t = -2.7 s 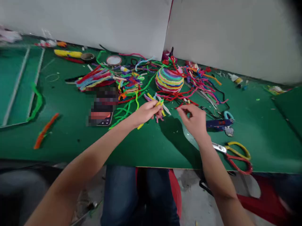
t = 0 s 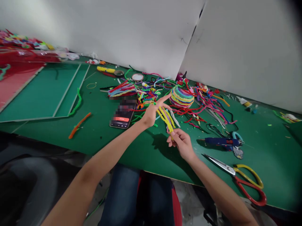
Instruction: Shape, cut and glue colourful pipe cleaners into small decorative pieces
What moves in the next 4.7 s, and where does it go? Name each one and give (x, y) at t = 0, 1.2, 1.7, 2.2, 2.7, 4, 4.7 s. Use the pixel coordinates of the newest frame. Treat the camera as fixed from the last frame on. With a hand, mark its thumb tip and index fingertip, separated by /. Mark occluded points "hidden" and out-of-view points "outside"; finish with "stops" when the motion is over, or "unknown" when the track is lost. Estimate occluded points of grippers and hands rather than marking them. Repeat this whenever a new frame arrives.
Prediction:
yellow pipe cleaner bundle: (166, 119) (137, 74) (130, 93) stops
purple pipe cleaner bundle: (168, 117) (168, 117) (168, 117) (173, 118) (184, 123) (195, 122) (191, 127)
left hand: (160, 103)/(168, 100) (140, 77)/(136, 77) (161, 113)/(161, 111) (167, 117)/(165, 115) (181, 123)/(181, 124) (181, 121)/(178, 125) (179, 126)/(177, 129)
right hand: (171, 132)/(168, 135) (168, 136)/(171, 124) (180, 130)/(183, 121) (190, 124)/(193, 120) (190, 121)/(184, 118) (217, 120)/(204, 125) (206, 117)/(198, 135)

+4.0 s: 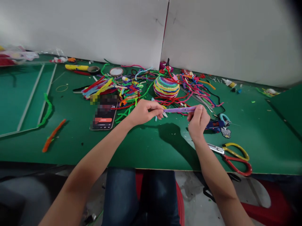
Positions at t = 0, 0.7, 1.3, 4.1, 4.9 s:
purple pipe cleaner bundle: (178, 110) (175, 116) (168, 116) (157, 106) (155, 109)
blue hot glue gun: (214, 125) (214, 125) (214, 125) (208, 125) (191, 114)
left hand: (164, 111)/(162, 116) (164, 118)/(162, 121) (156, 116)/(153, 120) (159, 108)/(159, 110) (161, 109)/(159, 112)
right hand: (200, 105)/(189, 112) (189, 104)/(185, 123) (183, 109)/(183, 128) (204, 130)/(208, 124) (180, 119)/(184, 121)

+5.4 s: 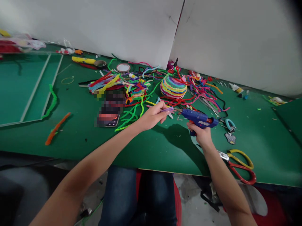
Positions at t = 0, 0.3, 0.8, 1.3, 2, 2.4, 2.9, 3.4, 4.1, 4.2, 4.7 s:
purple pipe cleaner bundle: (167, 110) (167, 110) (168, 112) (169, 113) (170, 112) (170, 114) (170, 114) (170, 114) (170, 113) (171, 114) (173, 130)
left hand: (169, 111)/(166, 114) (169, 111)/(165, 114) (171, 114)/(166, 116) (171, 114)/(167, 117) (171, 112)/(166, 121) (171, 117)/(170, 122) (171, 117)/(170, 121) (171, 117)/(172, 120) (171, 115)/(172, 118) (171, 115)/(171, 120) (173, 129)/(168, 135)

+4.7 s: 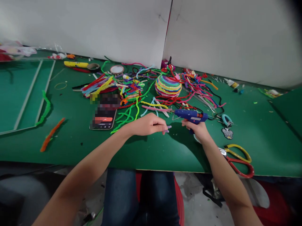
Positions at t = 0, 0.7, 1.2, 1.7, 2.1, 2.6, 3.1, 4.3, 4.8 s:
purple pipe cleaner bundle: (168, 128) (159, 120) (152, 114) (155, 112) (158, 103) (161, 109) (159, 111) (159, 111) (162, 121)
blue hot glue gun: (191, 116) (212, 124) stops
left hand: (167, 127)/(163, 134) (159, 111)/(154, 121) (160, 107)/(162, 111) (161, 107)/(164, 102) (158, 105)/(157, 106) (163, 111)/(163, 111) (166, 114)/(163, 118) (166, 114)/(163, 118) (166, 119)/(168, 118)
right hand: (182, 122)/(183, 122) (220, 123)/(231, 110) (186, 116)/(188, 117) (185, 116)/(183, 114) (187, 114)/(184, 113) (181, 112)/(177, 111) (173, 119)/(179, 113) (172, 119)/(178, 114) (171, 121)/(175, 115)

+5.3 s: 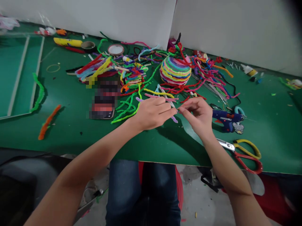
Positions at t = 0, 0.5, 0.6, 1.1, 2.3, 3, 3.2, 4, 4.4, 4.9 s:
purple pipe cleaner bundle: (171, 116) (170, 112) (170, 111) (171, 113) (171, 109) (168, 95) (166, 92) (170, 107) (173, 106) (172, 105)
left hand: (174, 111)/(175, 112) (173, 108)/(174, 108) (172, 107)/(173, 107) (173, 109)/(173, 109) (174, 107)/(174, 110) (171, 96)/(170, 105) (168, 94)/(167, 104) (173, 107)/(172, 110) (171, 109)/(169, 110) (169, 107)/(167, 108)
right hand: (179, 109)/(185, 106) (180, 106)/(187, 103) (181, 105)/(188, 102) (179, 108)/(185, 103) (177, 110)/(181, 106) (187, 101)/(194, 89) (188, 100)/(187, 96) (188, 102)/(186, 103) (181, 107)/(177, 107) (179, 110)/(174, 107)

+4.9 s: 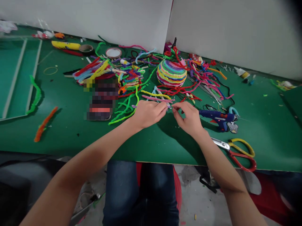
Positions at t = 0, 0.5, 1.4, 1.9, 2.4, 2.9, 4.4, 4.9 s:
purple pipe cleaner bundle: (168, 106) (170, 107) (169, 107) (168, 104) (170, 111) (168, 110) (78, 67) (78, 67)
left hand: (165, 108)/(163, 109) (167, 109)/(165, 110) (167, 110)/(165, 110) (167, 106)/(167, 108) (169, 110)/(168, 113) (170, 111)/(170, 110) (165, 136)/(177, 121) (156, 98)/(156, 96)
right hand: (174, 110)/(170, 107) (174, 106)/(170, 109) (171, 109)/(171, 110) (179, 106)/(180, 97) (173, 111)/(171, 108) (173, 110)/(172, 110) (168, 121)/(168, 118) (185, 106)/(183, 104)

